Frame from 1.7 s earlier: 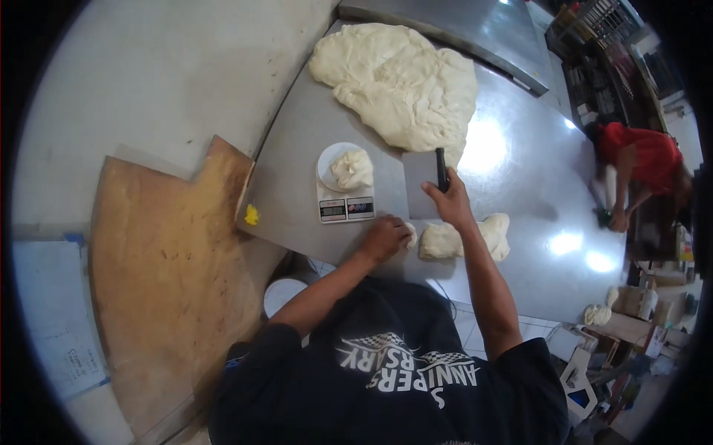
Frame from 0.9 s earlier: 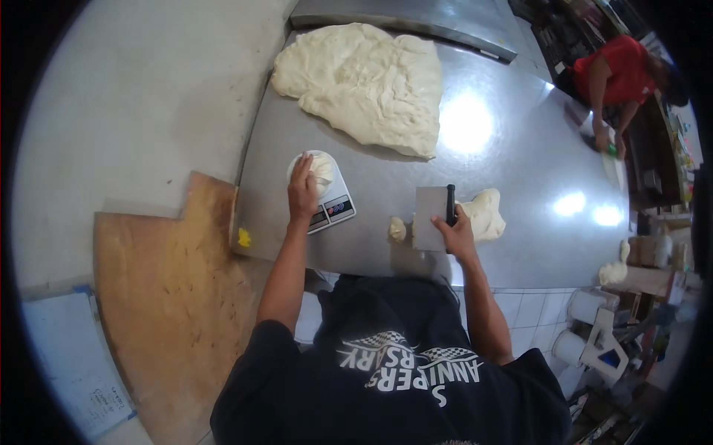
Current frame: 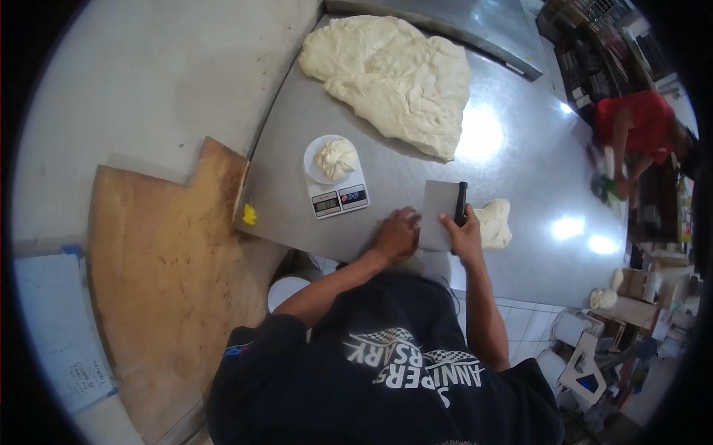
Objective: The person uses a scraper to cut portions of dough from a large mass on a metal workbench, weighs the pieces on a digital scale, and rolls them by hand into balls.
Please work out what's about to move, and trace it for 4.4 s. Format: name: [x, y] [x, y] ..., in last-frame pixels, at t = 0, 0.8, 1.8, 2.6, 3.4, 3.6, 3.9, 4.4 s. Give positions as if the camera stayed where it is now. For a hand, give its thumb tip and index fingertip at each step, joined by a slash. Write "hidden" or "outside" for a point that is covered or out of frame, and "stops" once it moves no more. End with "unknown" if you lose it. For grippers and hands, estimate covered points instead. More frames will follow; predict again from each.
metal dough scraper with black handle: [443, 215] [368, 182] [470, 212] [446, 227] [527, 344] [523, 369] [515, 354] [498, 251]
thick strip of dough: [488, 225] [488, 225] [447, 227] [490, 219] [490, 219] [490, 219] [490, 219] [470, 223]
lumpy dough portion: [335, 159] [335, 159] [335, 159] [319, 146] [595, 302] [608, 312] [583, 297] [583, 297]
small scrap of dough: [416, 225] [342, 167] hidden hidden hidden hidden hidden hidden
left hand: [416, 229]/[421, 222] [346, 166]/[344, 161] [421, 247]/[427, 239] [324, 138]/[314, 133] [595, 293]/[602, 294] [605, 312]/[614, 305] [553, 308]/[568, 290] [449, 250]/[457, 209]
right hand: [442, 214]/[449, 210] [365, 183]/[379, 178] [471, 210]/[475, 207] [446, 228]/[453, 229] [528, 336]/[524, 338] [525, 363]/[522, 366] [518, 352]/[516, 354] [499, 261]/[505, 254]

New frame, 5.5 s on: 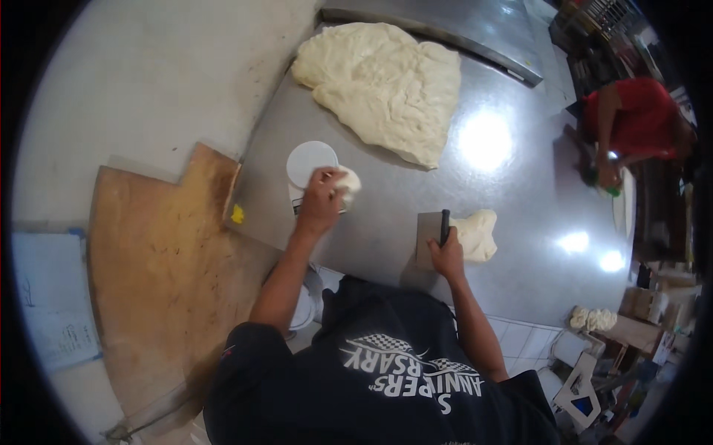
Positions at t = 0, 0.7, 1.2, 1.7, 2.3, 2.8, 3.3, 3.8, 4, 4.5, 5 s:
metal dough scraper with black handle: [432, 237] [456, 242] [433, 244] [424, 231] [449, 239] [424, 231] [434, 233] [450, 240] [439, 240] [410, 231] [404, 233]
lumpy dough portion: [344, 182] [309, 168] [309, 168] [312, 159] [310, 167] [310, 167] [310, 167] [310, 167] [310, 167] [310, 167] [311, 157]
left hand: [346, 191]/[345, 176] [433, 251]/[429, 242] [421, 251]/[416, 247] [311, 160]/[305, 150] [428, 240]/[425, 236] [398, 221]/[397, 211] [383, 195]/[377, 176] [429, 233]/[432, 224] [418, 234]/[417, 225] [398, 233]/[397, 224] [333, 164]/[325, 149]
right hand: [431, 239]/[443, 234] [454, 242]/[458, 232] [435, 253]/[446, 239] [424, 238]/[437, 227] [447, 246]/[458, 238] [423, 239]/[436, 229] [431, 236]/[438, 227] [444, 241]/[455, 234] [436, 244]/[448, 236] [407, 245]/[423, 232] [401, 236]/[413, 227]

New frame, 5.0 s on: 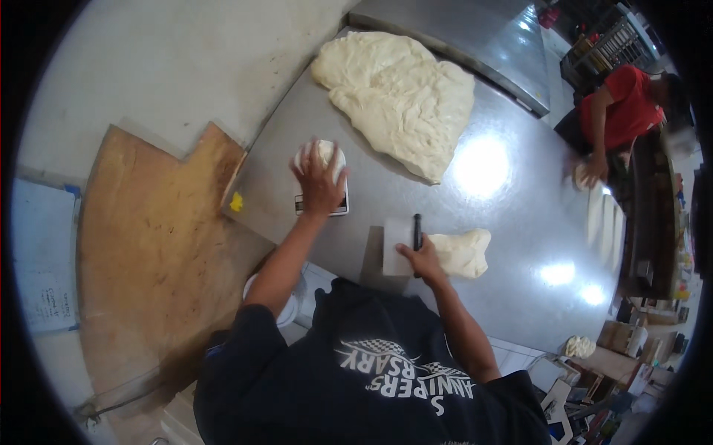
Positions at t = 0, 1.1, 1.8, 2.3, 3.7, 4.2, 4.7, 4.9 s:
metal dough scraper with black handle: [401, 243] [431, 257] [442, 271] [487, 316] [467, 260] [444, 242] [445, 250] [446, 250]
thick strip of dough: [459, 253] [459, 253] [459, 253] [459, 253] [449, 249] [463, 250] [475, 250] [475, 250]
lumpy dough portion: [322, 156] [324, 163] [307, 133] [535, 256] [564, 340] stops
lumpy dough portion: hidden hidden hidden hidden hidden hidden [368, 202] [324, 162]
left hand: [343, 166]/[337, 150] [373, 210]/[370, 186] [303, 119]/[300, 116] [534, 269]/[557, 259] [432, 275]/[442, 234] [421, 267]/[427, 244] [365, 213]/[367, 194] [320, 167]/[319, 140]
right hand: [398, 245]/[410, 239] [427, 258]/[437, 253] [440, 272]/[449, 274] [483, 321]/[483, 325] [467, 270]/[478, 264] [442, 252]/[453, 248] stops

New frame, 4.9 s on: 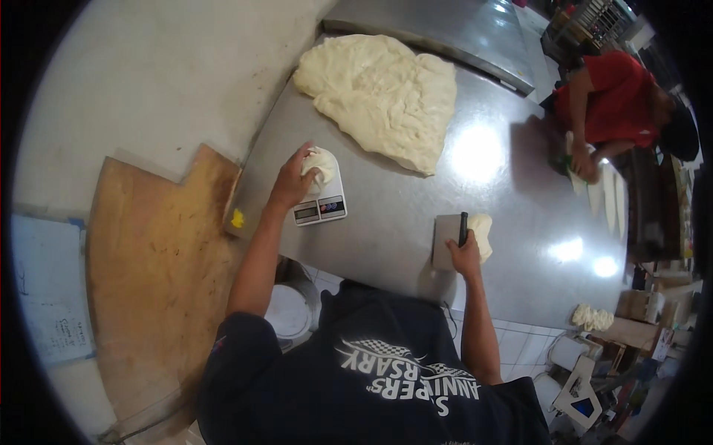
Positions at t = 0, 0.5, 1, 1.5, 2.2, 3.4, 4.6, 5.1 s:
metal dough scraper with black handle: [450, 239] [468, 247] [452, 248] [445, 238] [471, 250] [450, 238] [426, 237] [443, 237]
thick strip of dough: [479, 236] [451, 232] [470, 235] [478, 234] [457, 231] [476, 239] stops
left hand: [315, 173]/[311, 147] [444, 257]/[443, 245] [436, 259]/[435, 254] [330, 176]/[329, 164] [450, 243]/[446, 234] [376, 188]/[366, 166] [399, 209]/[397, 196] [393, 213]/[390, 199]
right hand: [449, 240]/[460, 234] [468, 246]/[468, 240] [453, 259]/[463, 248] [444, 243]/[457, 234] [467, 252]/[474, 245] [448, 238]/[454, 232] [427, 245]/[439, 234] [439, 238]/[444, 232]

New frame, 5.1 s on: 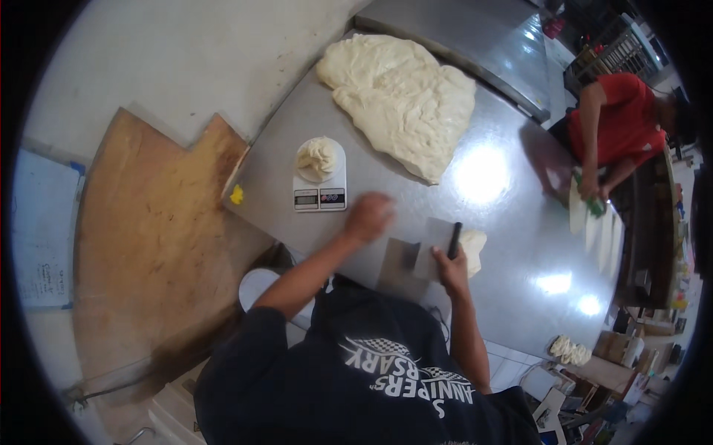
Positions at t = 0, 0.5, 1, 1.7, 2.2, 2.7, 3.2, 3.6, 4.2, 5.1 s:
metal dough scraper with black handle: [438, 247] [457, 260] [438, 255] [448, 252] [461, 257] [440, 259] [440, 253] [450, 254] [447, 260] [453, 270]
thick strip of dough: [472, 250] [444, 247] [475, 249] [475, 249] [450, 239] [472, 252] stops
lumpy dough portion: [317, 158] [317, 158] [317, 158] [320, 155] [319, 157] [319, 157] [319, 157] [319, 157] [318, 155] [316, 125]
left hand: [392, 215]/[392, 201] [434, 244]/[435, 239] [427, 241]/[424, 236] [337, 164]/[330, 145] [442, 241]/[445, 228] [426, 243]/[425, 237] [425, 240]/[423, 236] [418, 234]/[419, 230] [338, 163]/[329, 149] [323, 130]/[318, 113]
right hand: [434, 247]/[439, 242] [455, 260]/[461, 255] [435, 255]/[445, 250] [445, 252]/[452, 248] [459, 259]/[466, 255] [437, 259]/[448, 254] [437, 252]/[446, 247] [447, 252]/[454, 249] [444, 258]/[452, 255] [451, 270]/[460, 271]

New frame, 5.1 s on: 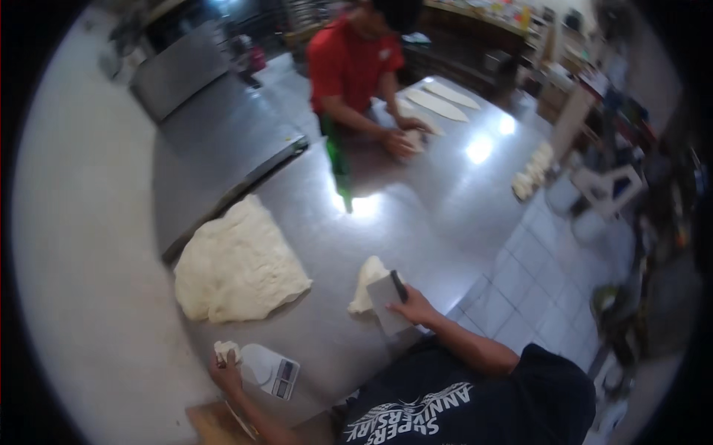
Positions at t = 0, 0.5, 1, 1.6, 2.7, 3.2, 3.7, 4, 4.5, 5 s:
metal dough scraper with black handle: [389, 300] [469, 275] [509, 280] [392, 274] [382, 285] [383, 279] [368, 275] [339, 298] [348, 325] [335, 337]
thick strip of dough: [369, 283] [369, 283] [369, 283] [374, 286] [377, 260] [381, 277] [384, 294] [342, 326] [338, 329] [344, 312]
lumpy dough portion: [226, 353] [423, 208] [510, 208] stops
lumpy dough portion: hidden hidden hidden hidden [311, 335] [254, 363] stops
left hand: [231, 352]/[218, 347] [422, 216]/[421, 198] [504, 247]/[503, 220] [397, 307]/[356, 281] [318, 339]/[302, 330] [250, 367]/[234, 354] [362, 344]/[353, 333] [362, 340]/[358, 328] [342, 347]/[336, 343] [288, 361]/[280, 355]
right hand: [386, 304]/[395, 291] [469, 279]/[477, 275] [508, 281]/[513, 281] [399, 278]/[402, 264] [380, 286]/[380, 277] [379, 275]/[380, 271] [358, 270]/[362, 271] [338, 295]/[338, 299] [350, 329]/[353, 317] [338, 343]/[342, 327]

